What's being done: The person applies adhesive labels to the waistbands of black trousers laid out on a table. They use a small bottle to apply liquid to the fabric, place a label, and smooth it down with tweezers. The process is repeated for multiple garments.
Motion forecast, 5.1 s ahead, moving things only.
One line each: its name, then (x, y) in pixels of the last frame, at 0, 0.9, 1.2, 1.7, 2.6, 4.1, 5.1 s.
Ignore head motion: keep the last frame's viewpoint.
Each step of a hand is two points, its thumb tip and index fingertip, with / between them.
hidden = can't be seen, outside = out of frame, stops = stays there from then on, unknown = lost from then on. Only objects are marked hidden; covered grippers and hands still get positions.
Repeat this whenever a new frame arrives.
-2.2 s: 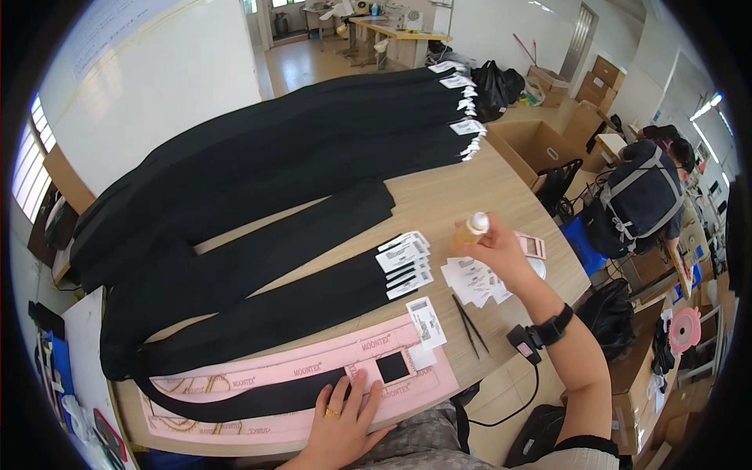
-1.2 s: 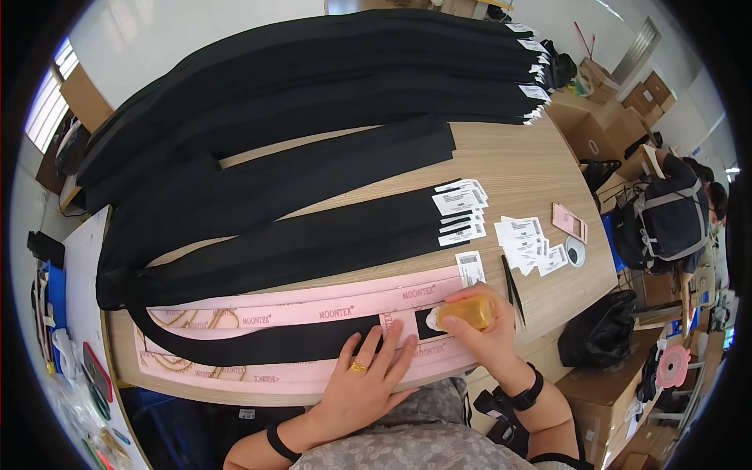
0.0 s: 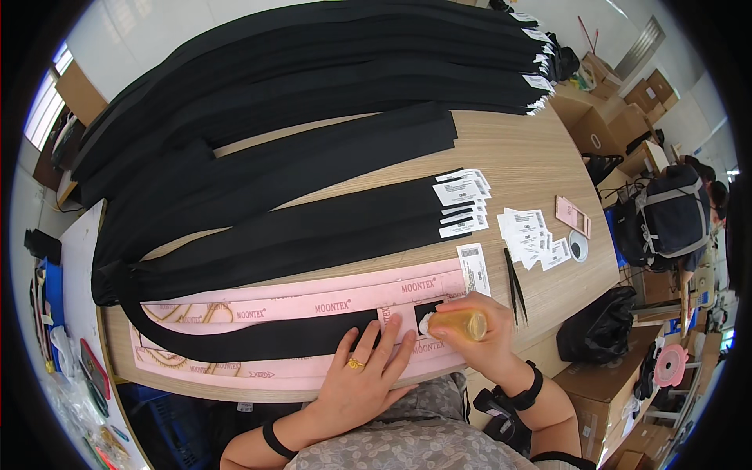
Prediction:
small bottle of amber glue: (454, 324) (467, 308) (467, 312) (469, 329) (462, 332) (509, 147) (507, 156)
right hand: (427, 331)/(440, 310) (439, 312)/(454, 290) (440, 315)/(458, 293) (441, 332)/(457, 310) (439, 334)/(453, 317) (494, 169)/(499, 145) (526, 223)/(527, 212)

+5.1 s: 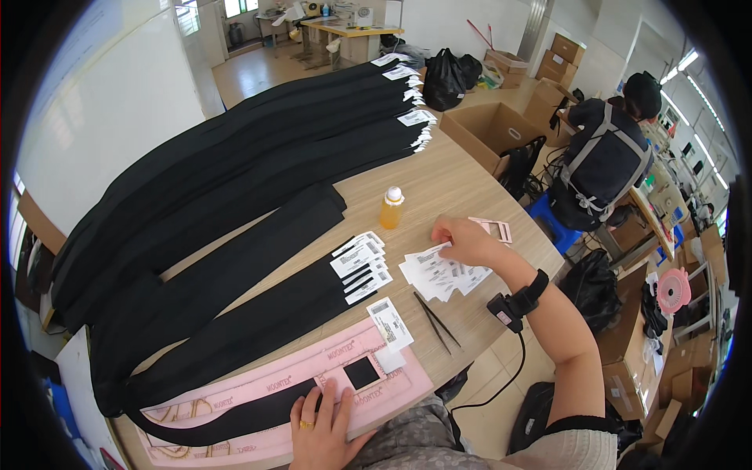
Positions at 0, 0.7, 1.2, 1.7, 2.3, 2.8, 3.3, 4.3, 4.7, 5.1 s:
black tweezers: (436, 322) (436, 322) (436, 322) (436, 322) (436, 322) (436, 322) (435, 325) (397, 363) (379, 376) (387, 388)
white printed label: (437, 255) (398, 359) (384, 369) (384, 368) (381, 368) (384, 365) (382, 364) (376, 367) (374, 370) (379, 367)
right hand: (441, 254)/(439, 244) (411, 338)/(411, 337) (393, 355)/(394, 353) (394, 356)/(394, 354) (391, 358)/(391, 355) (415, 343)/(412, 333) (467, 325)/(437, 316) (395, 370)/(390, 358) (382, 377)/(377, 367) (390, 393)/(392, 382)

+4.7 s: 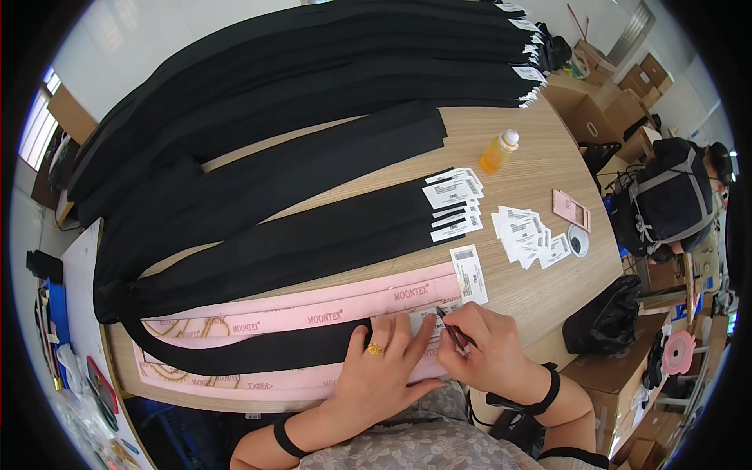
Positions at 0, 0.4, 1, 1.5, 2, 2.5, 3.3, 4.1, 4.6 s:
black tweezers: (456, 335) (462, 351) (509, 278) stops
pink window template marked MOONTEX: (404, 318) (405, 318) (405, 326) (401, 329) (501, 293) (524, 293) stops
white printed label: (431, 323) (438, 322) (437, 319) (428, 320) (439, 319) (428, 322) (426, 323) (474, 161) (449, 183)
black fabric waistband strip: (267, 352) (268, 354) (270, 354) (258, 356) (274, 351) (277, 348) (261, 349) (257, 257) (273, 245)
left hand: (437, 381)/(428, 322) (435, 379)/(428, 319) (427, 389)/(426, 338) (329, 344)/(351, 316) (411, 380)/(411, 335) (410, 380)/(416, 330) (231, 369)/(232, 341) (219, 272)/(215, 247) (233, 284)/(221, 257)
right hand: (444, 334)/(448, 323) (447, 355)/(456, 343) (517, 303)/(504, 281) (423, 353)/(423, 338) (504, 320)/(505, 291) (432, 360)/(439, 309) (403, 374)/(404, 330) (432, 203)/(415, 179) (423, 156)/(423, 133)

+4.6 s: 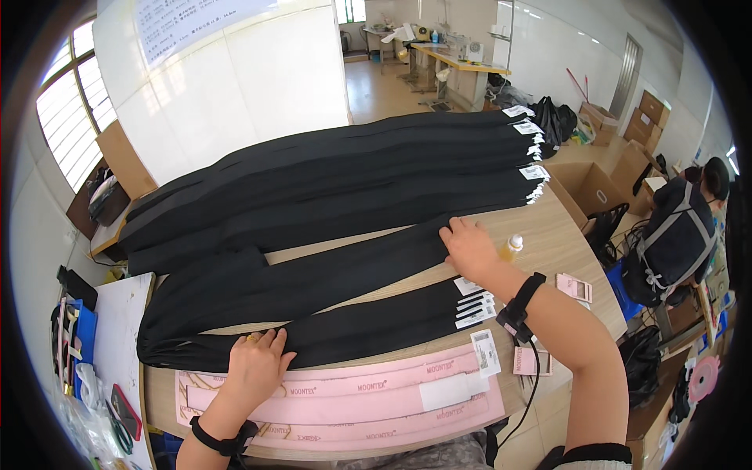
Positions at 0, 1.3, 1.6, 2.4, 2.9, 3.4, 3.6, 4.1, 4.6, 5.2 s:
pink window template marked MOONTEX: (532, 362) (532, 362) (532, 362) (532, 362) (531, 361) (522, 375) (444, 399) (436, 397) stops
black fabric waistband strip: (308, 282) (299, 393) (309, 407) (312, 406) (312, 410) (313, 413) stops
left hand: (291, 355)/(282, 332) (238, 402)/(237, 403) (337, 463)/(338, 432) (413, 452)/(402, 413) (426, 449)/(417, 411) (425, 454)/(409, 413) (425, 454)/(400, 415) (426, 456)/(401, 421) (426, 455)/(403, 415) (426, 456)/(409, 409)
right hand: (450, 257)/(449, 238) (464, 396)/(462, 392) (464, 406)/(462, 398) (466, 407)/(464, 397) (531, 385)/(535, 371) (529, 395)/(527, 385) (474, 410)/(465, 402) (460, 410)/(455, 398) (460, 411)/(456, 399) (470, 411)/(468, 396)

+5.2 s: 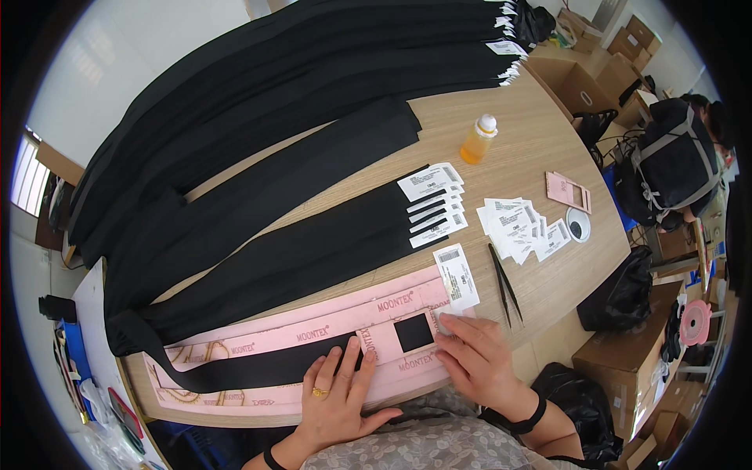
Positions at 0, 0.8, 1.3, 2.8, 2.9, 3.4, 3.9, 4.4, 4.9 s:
small bottle of amber glue: (478, 140) (478, 140) (478, 140) (525, 206) (524, 221) (469, 324) (450, 330) (434, 332) (447, 344)
left hand: (399, 409)/(369, 355) (399, 406)/(373, 355) (401, 410)/(385, 363) (398, 400)/(389, 360) (398, 400)/(390, 359) (400, 399)/(393, 359) stops
right hand: (444, 354)/(439, 338) (451, 359)/(456, 333) (456, 360)/(443, 338) (513, 230)/(509, 198) (519, 248)/(513, 212) (486, 330)/(475, 291) (438, 335)/(442, 311) (421, 338)/(428, 311) (435, 349)/(442, 324)

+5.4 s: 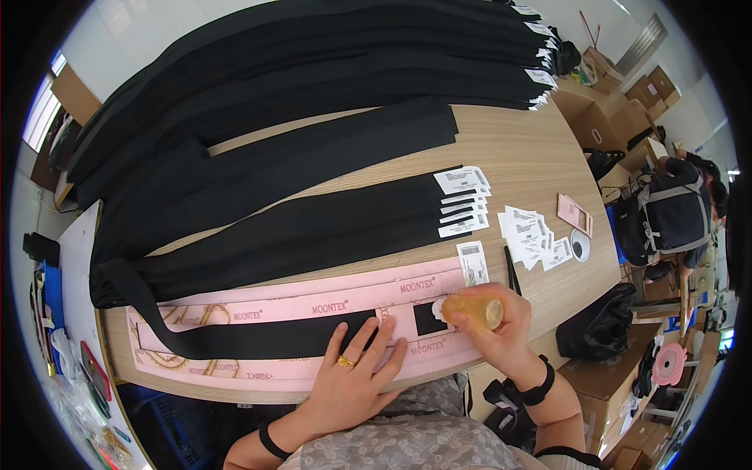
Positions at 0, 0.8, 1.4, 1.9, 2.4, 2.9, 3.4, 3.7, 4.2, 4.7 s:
small bottle of amber glue: (469, 310) (460, 320) (457, 322) (448, 331) (471, 321) (520, 298) (521, 154) (515, 158) stops
white printed label: hidden hidden hidden hidden hidden hidden hidden hidden (512, 220) (538, 233)
right hand: (447, 319)/(460, 296) (441, 325)/(453, 298) (442, 329)/(455, 302) (429, 341)/(441, 312) (450, 326)/(464, 303) (511, 310)/(513, 268) (505, 174)/(512, 149) (499, 172)/(512, 151) (524, 232)/(525, 220) (548, 239)/(550, 232)

